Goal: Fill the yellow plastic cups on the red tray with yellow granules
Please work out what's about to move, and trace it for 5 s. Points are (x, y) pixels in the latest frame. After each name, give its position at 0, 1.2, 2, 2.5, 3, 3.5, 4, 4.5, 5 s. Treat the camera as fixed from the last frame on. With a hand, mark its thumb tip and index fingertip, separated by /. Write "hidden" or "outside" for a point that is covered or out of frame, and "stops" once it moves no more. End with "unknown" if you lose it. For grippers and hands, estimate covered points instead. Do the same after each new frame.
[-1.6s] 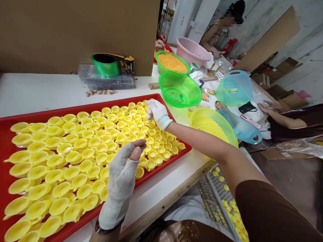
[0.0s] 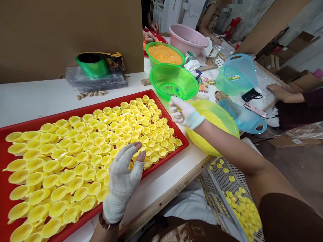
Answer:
handful of yellow granules: (179, 112) (141, 102) (135, 99) (131, 97) (133, 91) hidden hidden hidden hidden
handful of yellow granules: hidden hidden hidden hidden hidden hidden (200, 131) (165, 105) (118, 95)
left hand: (143, 154)/(142, 147) (145, 156)/(143, 149) (144, 156)/(144, 150) (143, 156)/(143, 150) (143, 156)/(143, 150) (146, 157)/(147, 152) (143, 154)/(142, 149) (139, 154)/(139, 149) (139, 157)/(141, 152)
right hand: (170, 97)/(173, 105) (134, 85)/(138, 95) unknown

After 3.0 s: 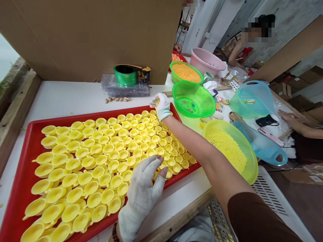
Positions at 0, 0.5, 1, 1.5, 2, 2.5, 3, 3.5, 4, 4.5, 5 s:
handful of yellow granules: hidden hidden (217, 151) (189, 121) (145, 104) (148, 107) (152, 110) (155, 113) (154, 119) (153, 121) (159, 126)
left hand: (164, 169)/(164, 163) (168, 172)/(168, 166) (164, 167)/(163, 161) (163, 167)/(161, 162) (162, 170)/(164, 164) (164, 171)/(165, 166) (165, 171)/(165, 166) (172, 176)/(172, 170) (176, 178)/(177, 173) (177, 179)/(178, 175) (181, 181)/(182, 178)
right hand: (158, 92)/(157, 97) (215, 125)/(217, 129) (211, 142)/(213, 146) (182, 106)/(184, 114) (143, 86)/(144, 94) unknown

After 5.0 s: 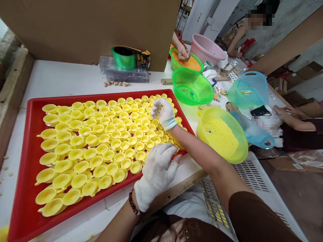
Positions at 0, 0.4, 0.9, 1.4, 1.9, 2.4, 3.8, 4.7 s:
handful of yellow granules: hidden hidden hidden hidden (220, 134) (186, 118) (167, 122) (173, 127)
left hand: (178, 155)/(179, 152) (178, 155)/(179, 153) (179, 156)/(180, 153) (182, 161)/(183, 160) (189, 166)/(189, 167) (189, 167)/(190, 167) (189, 170)/(190, 170) (189, 170)/(189, 170)
right hand: (159, 99)/(157, 104) (158, 99)/(156, 104) (159, 105)/(155, 109) (207, 128)/(207, 127) (213, 124)/(214, 131) (188, 98)/(185, 110) (170, 104)/(166, 116) (178, 108)/(176, 124)

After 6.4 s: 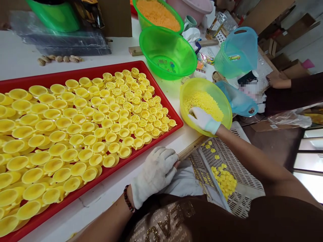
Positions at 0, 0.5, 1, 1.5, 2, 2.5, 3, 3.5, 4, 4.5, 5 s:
handful of yellow granules: hidden (204, 108) (158, 121) (172, 114) (179, 110) (148, 129) (139, 120) (130, 116) (123, 115) (115, 107) hidden
right hand: (189, 114)/(193, 116) (201, 95)/(202, 100) (156, 99)/(156, 113) (168, 96)/(168, 108) (171, 102)/(171, 109) (144, 107)/(145, 118) (132, 103)/(136, 115) (119, 96)/(126, 110) (111, 93)/(118, 106) (110, 87)/(113, 100) (189, 107)/(191, 103)

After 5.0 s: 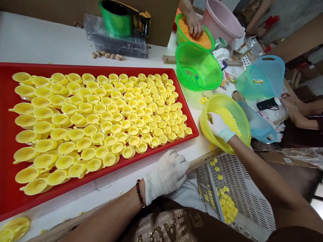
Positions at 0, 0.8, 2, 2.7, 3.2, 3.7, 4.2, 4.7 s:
handful of yellow granules: hidden (181, 102) (151, 89) (142, 79) (139, 75) (162, 67) hidden hidden
right hand: (207, 118)/(209, 115) (182, 79)/(180, 97) (149, 67)/(148, 83) (140, 55)/(139, 72) (137, 52)/(137, 68) (164, 46)/(164, 65) (203, 121)/(205, 120) (221, 97)/(220, 105)

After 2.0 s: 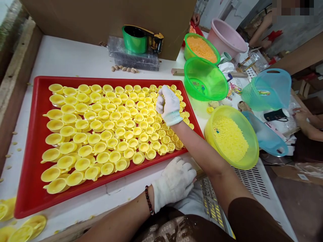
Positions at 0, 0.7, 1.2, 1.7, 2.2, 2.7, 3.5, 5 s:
handful of yellow granules: (163, 99) (155, 90) (153, 87) (174, 80) hidden hidden hidden hidden
handful of yellow granules: hidden hidden hidden hidden hidden (232, 121) (147, 74) (141, 81)
left hand: (194, 182)/(191, 180) (194, 182)/(191, 180) (194, 181)/(190, 180) (194, 180)/(190, 180) (193, 180)/(189, 179) (193, 181)/(189, 180) (186, 180)/(185, 178) (185, 178)/(185, 177)
right hand: (163, 81)/(160, 94) (156, 70)/(153, 85) (154, 68)/(151, 81) (176, 63)/(176, 78) (210, 130)/(212, 129) (228, 108)/(228, 116) (144, 50)/(145, 66) (136, 56)/(138, 73)

